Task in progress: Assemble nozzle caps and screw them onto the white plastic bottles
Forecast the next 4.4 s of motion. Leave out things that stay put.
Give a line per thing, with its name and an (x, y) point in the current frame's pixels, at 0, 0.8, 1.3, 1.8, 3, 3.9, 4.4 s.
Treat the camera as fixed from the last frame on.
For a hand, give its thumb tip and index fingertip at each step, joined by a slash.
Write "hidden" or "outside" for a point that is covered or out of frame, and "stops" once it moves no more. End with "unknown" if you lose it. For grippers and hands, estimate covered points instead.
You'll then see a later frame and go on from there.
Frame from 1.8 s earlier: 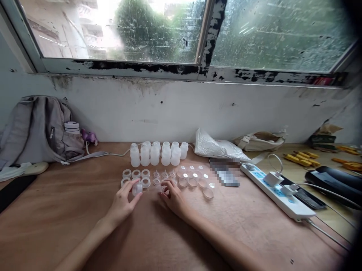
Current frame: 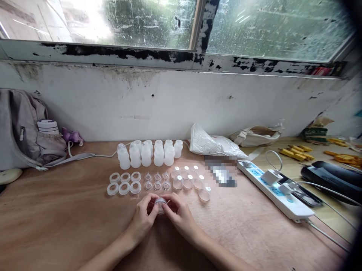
right hand: (164, 203)/(160, 199) (161, 208)/(159, 207) (162, 205)/(161, 201) (162, 205)/(164, 205) (162, 206)/(160, 202) (161, 203)/(163, 208) (161, 205)/(164, 209)

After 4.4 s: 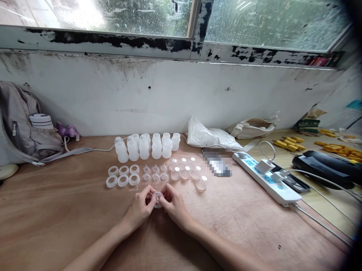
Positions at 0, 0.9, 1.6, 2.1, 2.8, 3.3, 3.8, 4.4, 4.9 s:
white screw ring: (157, 198) (158, 196) (158, 198) (156, 196) (158, 201) (153, 190) (142, 193) (132, 186) (133, 184)
clear silicone nozzle: (157, 202) (158, 200) (158, 202) (157, 201) (158, 205) (156, 188) (142, 191) (132, 185) (131, 182)
white plastic bottle: (156, 149) (156, 149) (156, 149) (156, 149) (156, 149) (156, 149) (156, 149) (155, 151) (149, 189)
left hand: (158, 195)/(159, 198) (159, 196)/(161, 194) (158, 197)/(159, 197) (157, 197)/(155, 193) (157, 197)/(157, 199) (157, 195)/(156, 184) (145, 197)/(146, 187) (135, 188)/(135, 178) (135, 184)/(134, 177)
right hand: (159, 194)/(162, 198) (158, 194)/(161, 196) (161, 195)/(162, 198) (160, 195)/(157, 195) (159, 196)/(161, 199) (161, 194)/(159, 190) (162, 168)/(159, 164) (154, 148)/(155, 148) (153, 195)/(152, 178)

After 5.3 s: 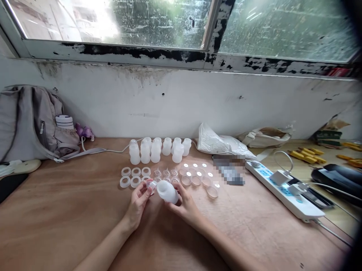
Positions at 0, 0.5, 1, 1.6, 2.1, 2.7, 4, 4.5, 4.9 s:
white screw ring: (153, 186) (155, 188) (157, 190) (153, 187) (154, 191) (153, 189) (156, 194) (155, 215) (153, 215)
clear silicone nozzle: (149, 184) (149, 187) (150, 189) (148, 187) (148, 191) (147, 189) (150, 193) hidden hidden
white plastic bottle: (168, 192) (173, 194) (174, 195) (171, 191) (172, 192) (169, 188) (173, 195) (172, 212) (171, 213)
left hand: (152, 187)/(153, 180) (155, 191)/(152, 182) (158, 195)/(154, 184) (155, 193)/(152, 181) (156, 195)/(156, 183) (154, 189)/(154, 182) (158, 196)/(159, 187) (161, 225)/(161, 217) (157, 223)/(157, 216)
right hand: (169, 202)/(168, 188) (176, 202)/(172, 187) (180, 203)/(174, 188) (180, 197)/(173, 186) (186, 182)/(186, 214) (183, 188)/(180, 176) (178, 197)/(177, 188) (175, 212)/(176, 204) (175, 214)/(174, 204)

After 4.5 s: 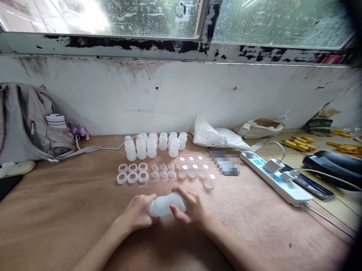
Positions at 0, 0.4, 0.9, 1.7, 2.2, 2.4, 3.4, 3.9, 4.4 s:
white screw ring: (152, 209) (150, 208) (151, 202) (150, 177) (156, 180) (158, 181) (170, 189) (168, 188) (166, 190)
clear silicone nozzle: hidden hidden hidden (146, 171) (157, 172) (160, 174) (175, 185) (173, 184) (173, 188)
white plastic bottle: (168, 205) (167, 205) (166, 199) (160, 192) (153, 200) (154, 202) (157, 201) (154, 198) (152, 198)
clear dome cap: (208, 182) (208, 182) (208, 182) (208, 182) (208, 182) (206, 176) (176, 183) (174, 184) (173, 188)
left hand: (158, 217)/(157, 209) (154, 215)/(154, 209) (154, 206)/(153, 200) (148, 185)/(162, 184) (148, 182)/(161, 189) (150, 183)/(162, 190) (163, 195)/(161, 190) (159, 192)/(159, 188) (158, 193)/(157, 189)
right hand: (170, 204)/(172, 197) (170, 206)/(170, 197) (170, 188)/(176, 196) (160, 207)/(160, 191) (181, 180)/(177, 177) (201, 170)/(201, 169) (181, 178)/(181, 183) (179, 183)/(175, 180) (177, 186)/(174, 187)

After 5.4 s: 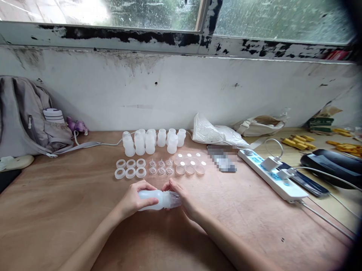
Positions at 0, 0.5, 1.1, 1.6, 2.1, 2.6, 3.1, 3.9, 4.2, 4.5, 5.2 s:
white screw ring: (167, 199) (171, 208) (172, 209) (162, 184) (164, 136) stops
clear silicone nozzle: (173, 200) (177, 208) (171, 193) (167, 183) (166, 131) (161, 131) stops
white plastic bottle: (152, 199) (155, 208) (155, 211) (147, 190) (159, 146) stops
clear dome cap: (175, 200) (177, 207) (178, 208) (168, 183) (165, 131) (161, 131) stops
white screw ring: (141, 172) (141, 172) (141, 172) (141, 172) (141, 172) (141, 172) (141, 172) (152, 186) (155, 189) (155, 190) (159, 189)
clear silicone nozzle: (170, 171) (170, 171) (170, 171) (170, 171) (170, 171) (170, 171) (170, 171) (169, 178) (162, 188) stops
left hand: (158, 201)/(158, 193) (154, 195)/(159, 199) (156, 198)/(159, 202) (144, 182)/(147, 182) (138, 178)/(140, 176) (135, 179)/(139, 175) (138, 180)/(140, 176) (156, 190)/(155, 178) (159, 193)/(156, 182) (160, 196)/(156, 182) (159, 194)/(159, 181)
right hand: (170, 180)/(165, 193) (171, 189)/(169, 200) (171, 188)/(170, 201) (170, 179)/(167, 177) (165, 131)/(166, 127) (160, 134)/(159, 130) (164, 147)/(163, 144) (170, 179)/(169, 174) (165, 191)/(159, 185) (161, 198)/(157, 186) (161, 185)/(160, 184)

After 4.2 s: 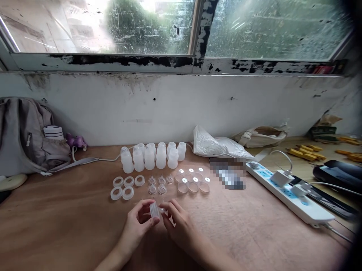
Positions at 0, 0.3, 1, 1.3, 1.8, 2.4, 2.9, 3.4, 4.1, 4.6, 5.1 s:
white screw ring: (154, 212) (154, 214) (159, 212) (157, 218) (157, 223) (157, 214) stops
clear silicone nozzle: (162, 211) (158, 214) (159, 212) (157, 219) (157, 227) (156, 219) (157, 216) (157, 218) stops
left hand: (159, 217)/(155, 203) (160, 221)/(155, 203) (159, 220)/(159, 202) (155, 214)/(157, 211) (156, 220)/(155, 223) (155, 219)/(156, 212) (156, 218)/(157, 210) (156, 220)/(157, 212) (155, 218)/(157, 210) (154, 220)/(156, 213) (154, 218)/(156, 213)
right hand: (166, 214)/(159, 208) (161, 224)/(157, 210) (161, 208)/(160, 206) (159, 214)/(156, 210) (157, 219)/(158, 222) (159, 216)/(159, 215) (158, 216)/(158, 210) (158, 218)/(158, 214) (158, 216)/(158, 213) (158, 220)/(158, 215) (157, 217)/(158, 214)

